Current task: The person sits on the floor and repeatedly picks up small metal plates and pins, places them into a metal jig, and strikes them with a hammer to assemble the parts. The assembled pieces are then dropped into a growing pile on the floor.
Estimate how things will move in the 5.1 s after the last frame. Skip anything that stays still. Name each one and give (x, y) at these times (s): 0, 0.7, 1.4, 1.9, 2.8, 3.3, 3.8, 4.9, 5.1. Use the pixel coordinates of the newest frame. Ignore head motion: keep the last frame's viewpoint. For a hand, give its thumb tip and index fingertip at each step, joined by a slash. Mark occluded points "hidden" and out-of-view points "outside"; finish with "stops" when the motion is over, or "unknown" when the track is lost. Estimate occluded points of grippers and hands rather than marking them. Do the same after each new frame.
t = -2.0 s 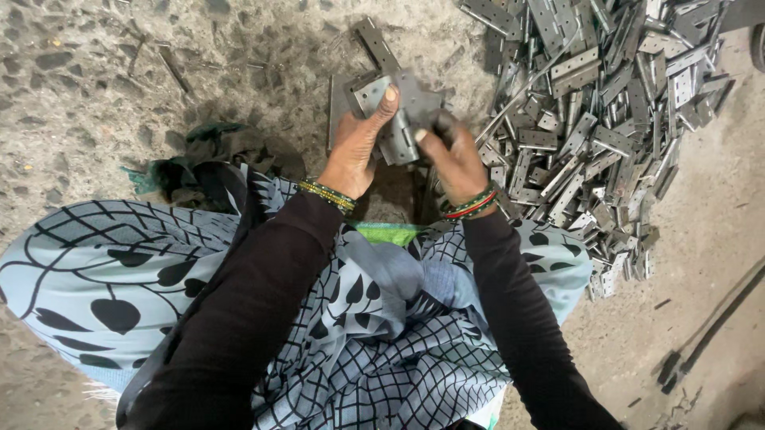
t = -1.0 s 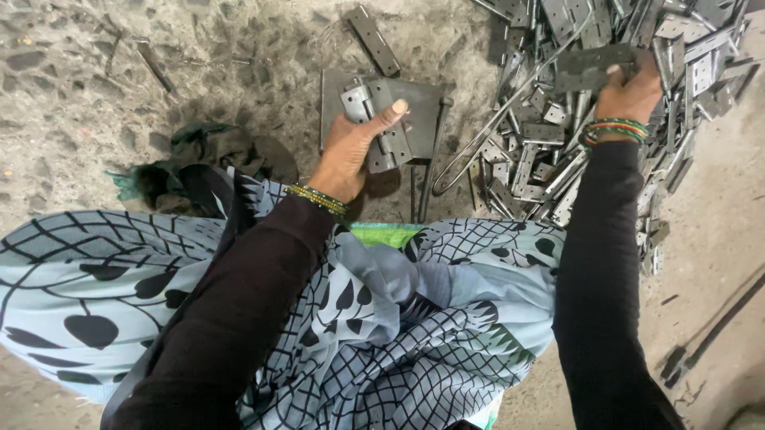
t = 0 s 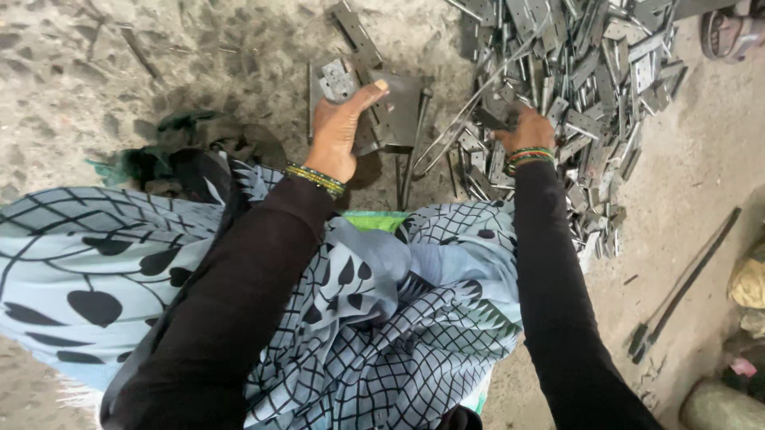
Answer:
stack of metal hinges: (356, 98) (323, 78) (351, 95) (361, 95) (390, 92) (388, 108) (390, 106) (358, 99) (272, 13)
long steel bolt hammer: (416, 141) hidden hidden hidden (416, 137) (493, 111) (426, 108) (436, 130) (424, 135)
metal hinge: (496, 116) (405, 110) (401, 96) (409, 94) hidden hidden hidden hidden hidden
left hand: (382, 83)/(377, 76) (348, 67)/(332, 57) (388, 88)/(348, 74) (389, 94)/(385, 91) (405, 129)/(386, 72) (400, 134)/(403, 88) (397, 136)/(398, 87) (373, 90)/(352, 68) (265, 15)/outside
right hand: (494, 131)/(513, 108) (400, 136)/(421, 109) (398, 117)/(413, 104) (421, 117)/(416, 113) (406, 174)/(432, 160) (504, 124)/(474, 128) (442, 155)/(430, 164) (426, 146)/(422, 161) (394, 159)/(402, 167)

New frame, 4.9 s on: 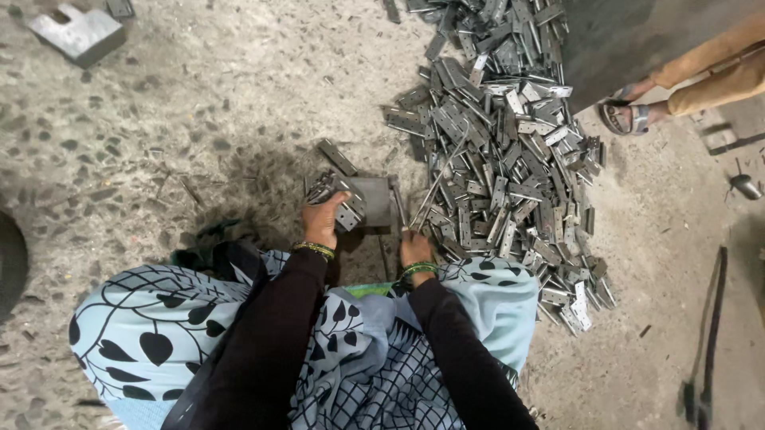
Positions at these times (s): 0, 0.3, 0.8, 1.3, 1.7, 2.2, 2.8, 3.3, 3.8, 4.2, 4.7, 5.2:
stack of metal hinges: (337, 201) (269, 162) hidden hidden hidden hidden hidden hidden hidden hidden hidden hidden
long steel bolt hammer: (400, 209) (406, 221) (438, 186) stops
stack of metal hinges: hidden hidden hidden hidden hidden (425, 162) (361, 215) (346, 214) (344, 205) (344, 211) (345, 207) (363, 217)
metal hinge: hidden hidden hidden hidden hidden hidden hidden (442, 185) (439, 148) (376, 202) (373, 195) hidden
left hand: (345, 192)/(330, 183) (264, 163)/(263, 156) (74, 232)/(1, 202) (154, 207)/(104, 169) (345, 218)/(345, 200) (362, 220)/(357, 213) (344, 208)/(324, 212) (343, 201)/(350, 202) (345, 193)/(351, 184) (348, 195)/(355, 200) (358, 192)/(359, 192) (370, 199)/(373, 199)
right hand: (403, 224)/(405, 238) (381, 240)/(390, 246) (409, 201)/(418, 198) (502, 194)/(519, 194) (486, 196)/(500, 198) (424, 184)/(421, 182) (371, 213)/(372, 226) (443, 193)/(451, 174) (432, 159)/(448, 138) (383, 216)/(388, 191) (379, 205)/(386, 190) (444, 201)/(460, 192)

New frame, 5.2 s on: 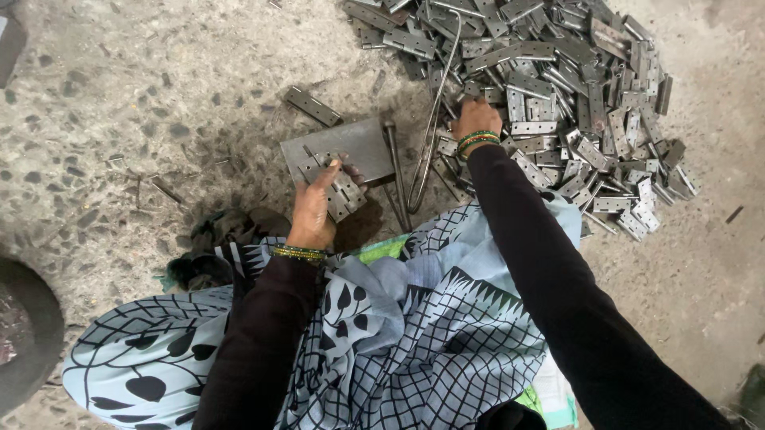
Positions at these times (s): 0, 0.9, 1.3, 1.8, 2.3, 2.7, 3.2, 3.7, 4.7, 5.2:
stack of metal hinges: (333, 185) (317, 192) (302, 187) (295, 166) (313, 169) (320, 164) (309, 174) stops
metal hinge: (476, 96) (362, 156) (346, 180) (360, 179) (361, 160) (347, 153) hidden hidden hidden hidden
metal hinge: hidden hidden hidden hidden hidden hidden hidden (471, 99) (379, 138) (359, 165)
left hand: (336, 163)/(343, 160) (331, 169)/(326, 162) (308, 165)/(309, 164) (304, 151)/(310, 156) (340, 156)/(336, 161) (320, 151)/(336, 148) (321, 167)/(326, 161) (332, 169)/(328, 160) (335, 169)/(332, 161) (337, 164)/(328, 159)
right hand: (452, 126)/(471, 110) (383, 159)/(386, 162) (341, 186)/(359, 160) (357, 180)/(369, 154) (363, 163)/(363, 154) (349, 169)/(354, 150) (512, 93)/(531, 68) (454, 106)/(454, 110) (383, 164)/(383, 160) (377, 172)/(371, 174)

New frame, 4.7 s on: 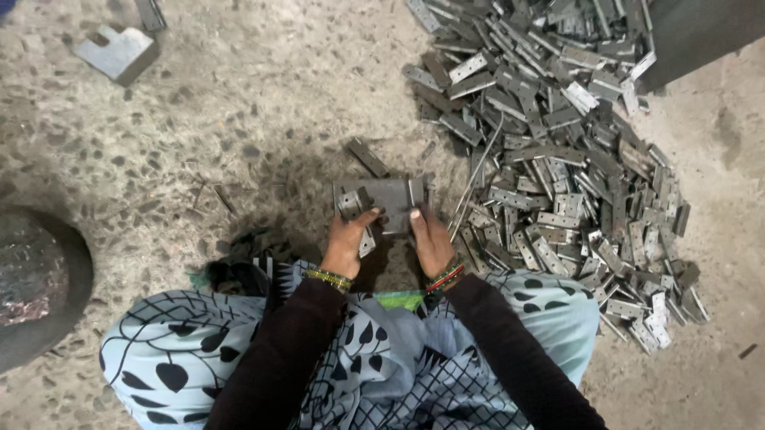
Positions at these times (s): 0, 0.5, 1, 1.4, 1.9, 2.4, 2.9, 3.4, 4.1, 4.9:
metal hinge: (416, 198) (392, 218) (381, 220) (392, 212) hidden hidden hidden hidden hidden hidden
metal hinge: hidden hidden hidden hidden (522, 179) (476, 179) (414, 205) (399, 216) hidden hidden
right hand: (415, 221)/(414, 218) (407, 228)/(400, 228) (398, 228)/(397, 225) (403, 218)/(404, 215) (500, 207)/(517, 183) (475, 197)/(476, 180) (419, 215)/(420, 220) (412, 221)/(404, 218) (493, 158)/(508, 142) (406, 214)/(402, 184)

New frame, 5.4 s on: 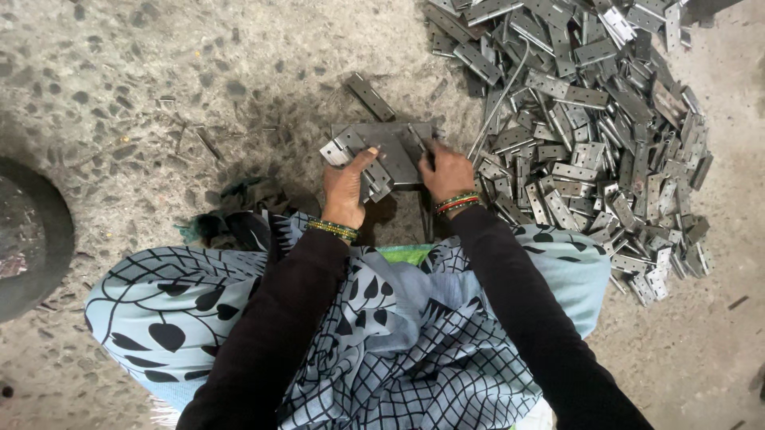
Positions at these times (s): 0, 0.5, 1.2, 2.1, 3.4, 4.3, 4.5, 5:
long steel bolt hammer: (432, 221) (432, 221) (432, 221) (432, 221) (432, 221) (432, 221) (432, 221) (433, 191)
stack of metal hinges: (356, 162) (357, 167) (365, 163) (371, 155) (361, 144) (362, 155) (365, 158) (372, 152)
metal hinge: (417, 143) (424, 122) (406, 147) hidden hidden hidden hidden hidden
metal hinge: hidden hidden hidden hidden (476, 79) (422, 145) (396, 154) (406, 134)
left hand: (373, 154)/(363, 147) (374, 154)/(367, 147) (390, 159)/(378, 146) (384, 147)/(375, 135) (369, 135)/(364, 128) (378, 145)/(360, 144) (387, 147)/(373, 142) (379, 149)/(355, 145)
right hand: (423, 159)/(428, 144) (424, 141)/(428, 136) (417, 153)/(416, 153) (472, 91)/(476, 73) (479, 68)/(473, 75) (430, 159)/(433, 157) (413, 164)/(415, 151) (420, 154)/(420, 140)

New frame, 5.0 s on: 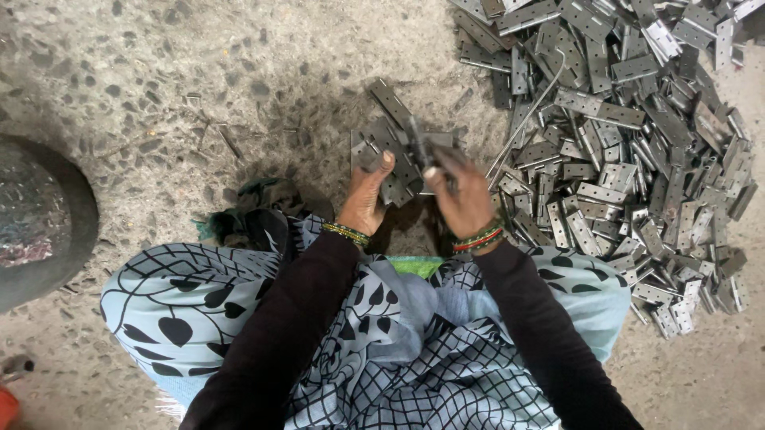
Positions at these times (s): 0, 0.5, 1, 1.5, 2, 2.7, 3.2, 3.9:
long steel bolt hammer: (444, 173) (446, 179) (626, 141) (438, 153) (418, 167) (529, 205) (542, 175) (395, 182)
stack of metal hinges: (386, 161) (402, 146) (417, 161) stops
left hand: (392, 160)/(370, 153) (425, 175)/(407, 132) (428, 186)/(422, 148) stops
right hand: (434, 167)/(434, 152) (442, 214)/(464, 204) (614, 155)/(576, 156) (482, 188)/(476, 203) (473, 199)/(465, 198) (474, 197)/(466, 199) (524, 209)/(499, 207) (427, 199)/(430, 208)

